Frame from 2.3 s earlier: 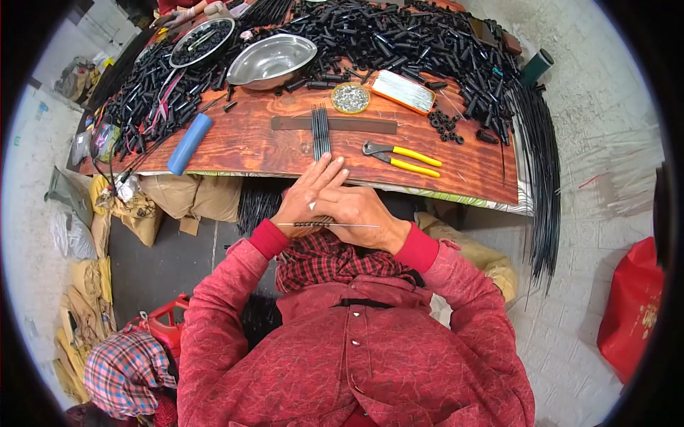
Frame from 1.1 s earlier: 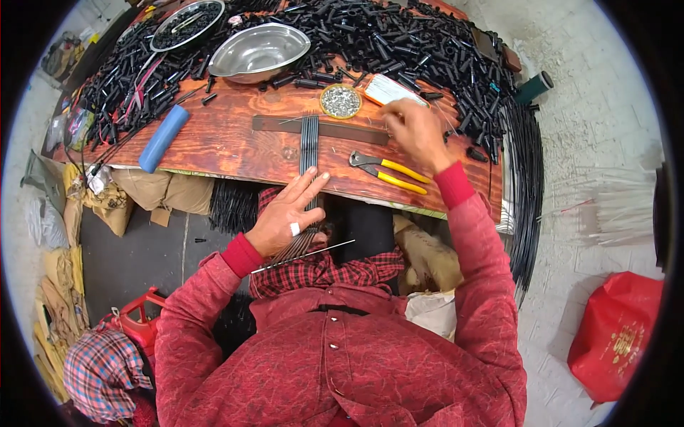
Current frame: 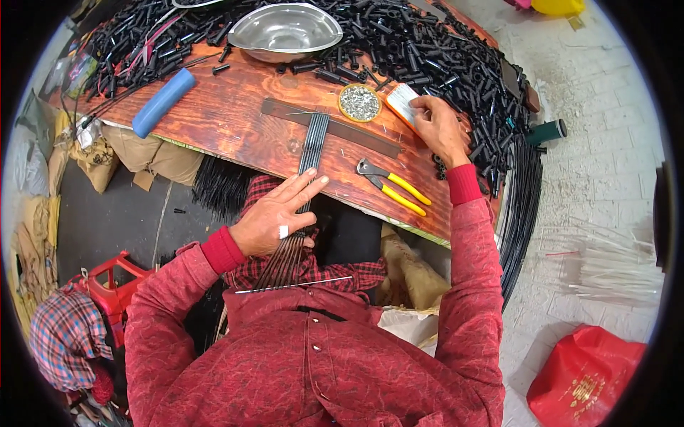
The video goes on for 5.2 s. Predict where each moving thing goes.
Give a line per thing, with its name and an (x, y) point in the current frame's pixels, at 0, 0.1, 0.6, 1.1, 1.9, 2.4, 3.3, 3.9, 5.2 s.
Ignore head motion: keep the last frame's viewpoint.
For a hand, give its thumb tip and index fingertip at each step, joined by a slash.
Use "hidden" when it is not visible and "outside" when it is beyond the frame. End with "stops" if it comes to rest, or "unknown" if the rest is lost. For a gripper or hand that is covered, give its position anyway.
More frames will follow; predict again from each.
bundle of black umbrella ribs: (306, 187) (305, 187) (303, 204) (303, 205) (302, 205) (301, 207) (302, 207) hidden (324, 180)
thin metal pin: hidden (383, 101) (333, 106) (330, 107) (328, 107) (327, 107) (322, 108) (320, 108) hidden
right hand: (420, 111)/(415, 104) (401, 114)/(391, 106) (360, 113)/(343, 107) (356, 111)/(342, 106) (351, 110)/(341, 103) (349, 110)/(341, 105) (344, 109)/(338, 106) (344, 107)/(336, 106) outside

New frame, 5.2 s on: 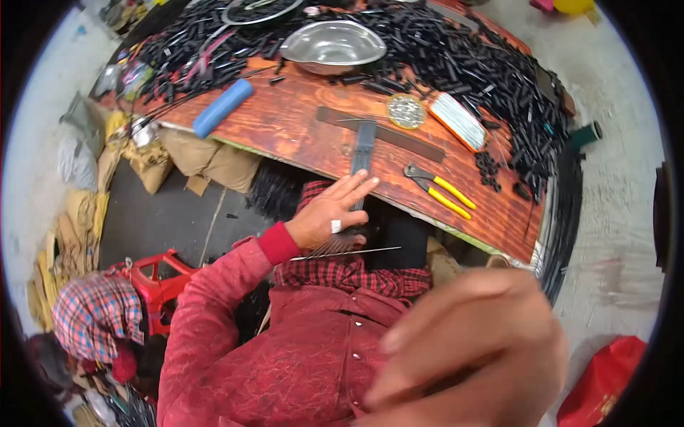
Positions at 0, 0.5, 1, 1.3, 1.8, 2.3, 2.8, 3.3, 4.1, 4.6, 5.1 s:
bundle of black umbrella ribs: (358, 181) (330, 169) (340, 172) (342, 170) (346, 157) (340, 171) (336, 167) (339, 169) (345, 172) stops
left hand: (361, 235)/(353, 220) (334, 232)/(337, 216) (341, 231)/(340, 216) (343, 231)/(342, 215) (350, 236)/(352, 218) (343, 236)/(340, 217) (344, 236)/(340, 216) (344, 238)/(339, 218) (352, 239)/(344, 219) (350, 239)/(340, 220) (353, 240)/(339, 221)

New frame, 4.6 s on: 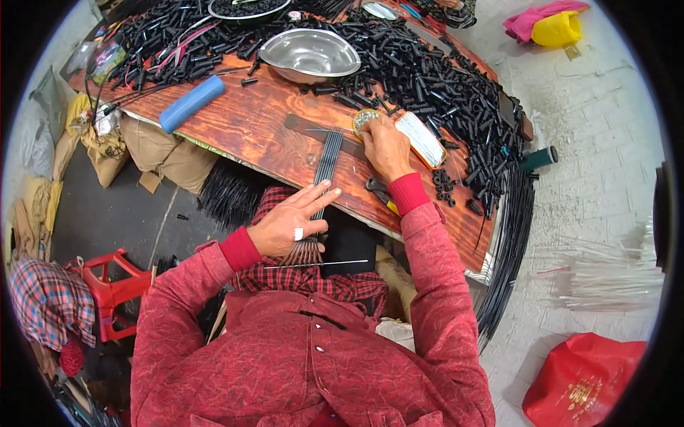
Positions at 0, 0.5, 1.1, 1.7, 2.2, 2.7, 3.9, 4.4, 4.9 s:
bundle of black umbrella ribs: (322, 184) (322, 183) (321, 184) (322, 182) (323, 179) (326, 180) (387, 194) (375, 246) (374, 246)
left hand: (323, 248)/(314, 229) (326, 249)/(313, 229) (324, 250)/(315, 230) (323, 248)/(316, 229) (321, 235)/(335, 215) (317, 239)/(337, 216) (322, 141)/(342, 137) (317, 291)/(322, 290) (324, 298)/(322, 294)
right hand: (366, 133)/(368, 130) (356, 136)/(358, 132) (358, 137)/(361, 133) (363, 138)/(367, 135) (313, 266)/(295, 227) (301, 247)/(300, 236) (387, 215)/(375, 214) (454, 169)/(441, 173) (447, 161)/(435, 169)

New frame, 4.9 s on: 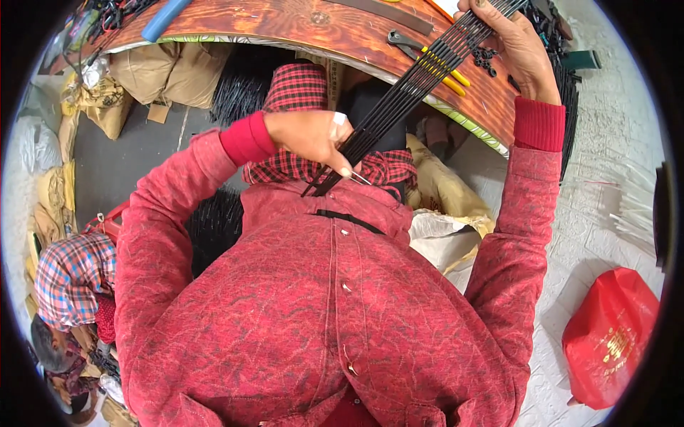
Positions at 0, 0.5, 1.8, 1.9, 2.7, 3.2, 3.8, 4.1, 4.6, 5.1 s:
bundle of black umbrella ribs: (404, 96) (395, 81) (328, 163) (326, 161) outside outside (256, 50) (224, 51) (230, 77) (221, 95)
left hand: (347, 174)/(346, 170) (339, 147)/(342, 146) (314, 162)/(322, 156) (320, 150)/(328, 144) outside outside outside outside outside unknown
right hand: outside/(469, 8) (475, 89)/(473, 94) (349, 166)/(369, 175) (350, 164)/(369, 174) (297, 9)/(283, 8) outside (340, 104)/(347, 115) (312, 130)/(313, 141) (411, 179)/(393, 172) (443, 191)/(453, 175)

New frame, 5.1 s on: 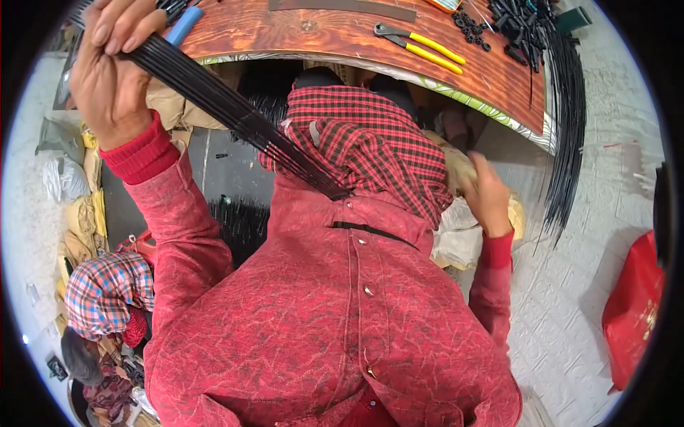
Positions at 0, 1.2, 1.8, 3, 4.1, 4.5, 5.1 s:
bundle of black umbrella ribs: (219, 101) outside (355, 17) (344, 10) (377, 201) stops
right hand: (461, 177)/(469, 160) (396, 136)/(384, 130) (393, 24)/(375, 7) (332, 13)/(320, 27) (372, 68)/(348, 81) (356, 67)/(337, 81) (360, 59)/(336, 73)

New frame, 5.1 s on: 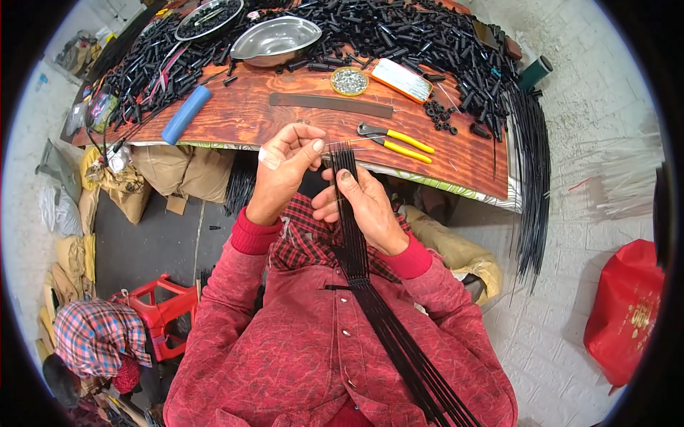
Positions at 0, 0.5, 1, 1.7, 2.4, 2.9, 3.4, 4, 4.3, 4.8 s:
bundle of black umbrella ribs: (359, 280) (359, 283) (360, 282) (371, 288) (398, 281) (403, 275) (406, 270) (409, 268) (407, 270) (405, 275)
black plastic sleeve: hidden hidden hidden hidden hidden hidden hidden hidden (465, 88) (425, 90)
left hand: (321, 143)/(322, 135) (322, 143)/(325, 132) (326, 146)/(329, 139) (337, 141)/(342, 138) (462, 106)/(463, 103) (454, 91)/(452, 81) (467, 92)/(469, 90) (459, 87)/(465, 92) (462, 88)/(466, 88) (421, 88)/(432, 90)
right hand: (345, 168)/(326, 176) (352, 170)/(338, 176) (344, 176)/(341, 174) (359, 183)/(355, 173) (408, 188)/(404, 189) (410, 183)/(405, 183) (414, 183)/(409, 179) stops

